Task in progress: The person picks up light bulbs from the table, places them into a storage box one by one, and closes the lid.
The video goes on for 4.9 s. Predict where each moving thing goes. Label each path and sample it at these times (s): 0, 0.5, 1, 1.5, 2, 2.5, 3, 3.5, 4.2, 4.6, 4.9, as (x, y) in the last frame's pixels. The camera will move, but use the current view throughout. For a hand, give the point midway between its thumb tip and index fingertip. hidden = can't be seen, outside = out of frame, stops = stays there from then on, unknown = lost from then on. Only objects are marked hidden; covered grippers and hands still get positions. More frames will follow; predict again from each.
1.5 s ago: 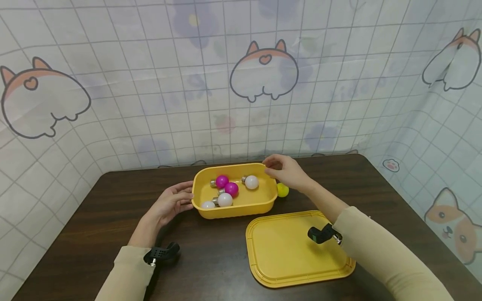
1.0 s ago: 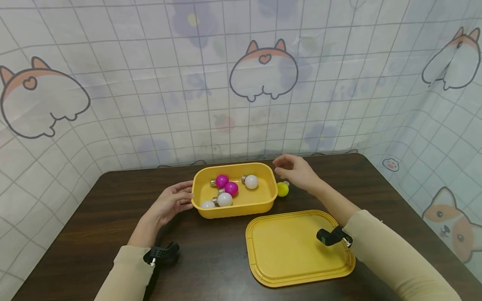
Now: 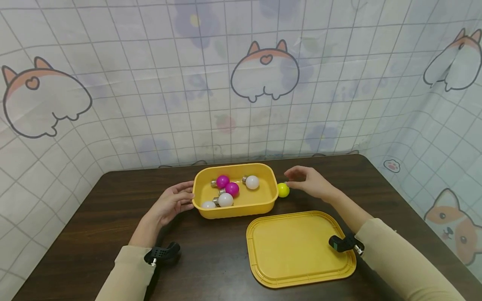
yellow light bulb: (284, 190) (284, 190) (284, 190) (286, 189) (286, 187) (288, 185) (287, 180) (288, 176) (280, 174) (271, 173) (266, 173)
right hand: (283, 178) (280, 183) (278, 188) (280, 188) (281, 186) (283, 183) (283, 179) (283, 175) (275, 173) (266, 172) (263, 172)

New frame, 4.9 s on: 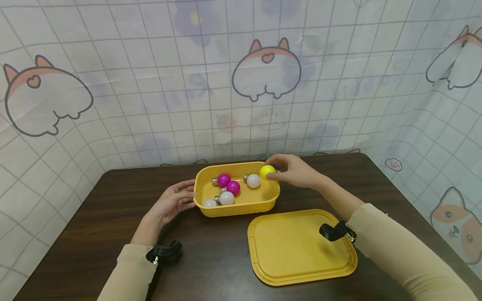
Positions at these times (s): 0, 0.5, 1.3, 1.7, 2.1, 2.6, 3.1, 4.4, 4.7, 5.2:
yellow light bulb: (268, 172) (262, 175) (253, 180) (249, 182) (246, 184) (266, 197) stops
right hand: (264, 171) (258, 173) (248, 178) (246, 179) (244, 182) (244, 183) (253, 176) (298, 177) (309, 183) (321, 198)

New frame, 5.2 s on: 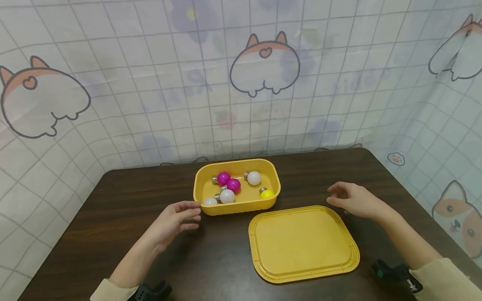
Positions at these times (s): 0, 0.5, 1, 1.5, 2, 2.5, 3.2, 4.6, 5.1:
yellow plastic box lid: (303, 243) (303, 243) (303, 243) (301, 243) (301, 244) (299, 241) (298, 240) (285, 214) (277, 199)
left hand: (202, 205) (219, 221) (233, 225) (241, 228) (244, 230) (249, 233) (246, 233) (234, 208) (226, 195)
right hand: (322, 194) (329, 208) (337, 218) (334, 221) (335, 221) (332, 218) (332, 216) (323, 193) (316, 183)

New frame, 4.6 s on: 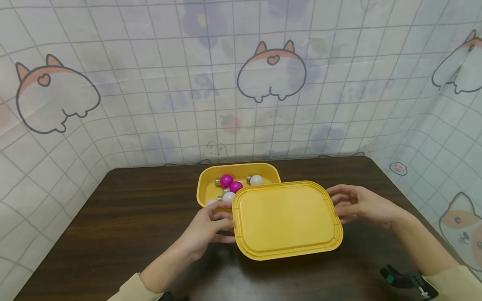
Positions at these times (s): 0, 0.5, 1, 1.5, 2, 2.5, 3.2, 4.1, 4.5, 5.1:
yellow plastic box lid: (287, 219) (279, 204) (275, 194) (272, 185) (266, 177) (266, 171) (263, 172) (253, 182) (250, 183) (244, 184)
left hand: (236, 211) (229, 197) (226, 190) (224, 183) (220, 179) (220, 179) (215, 179) (208, 186) (207, 183) (203, 178)
right hand: (326, 200) (319, 190) (315, 183) (314, 177) (311, 173) (310, 166) (306, 162) (295, 173) (291, 173) (285, 174)

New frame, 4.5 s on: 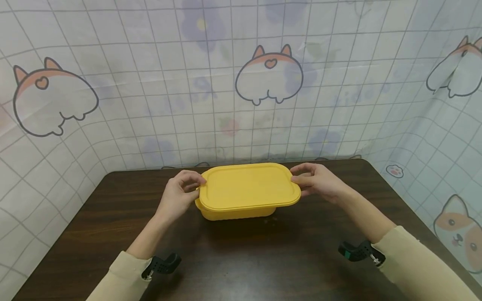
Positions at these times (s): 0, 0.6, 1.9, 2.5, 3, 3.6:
yellow plastic box lid: (248, 186) (243, 186) (238, 185) stops
right hand: (289, 175) (283, 176) (275, 175) stops

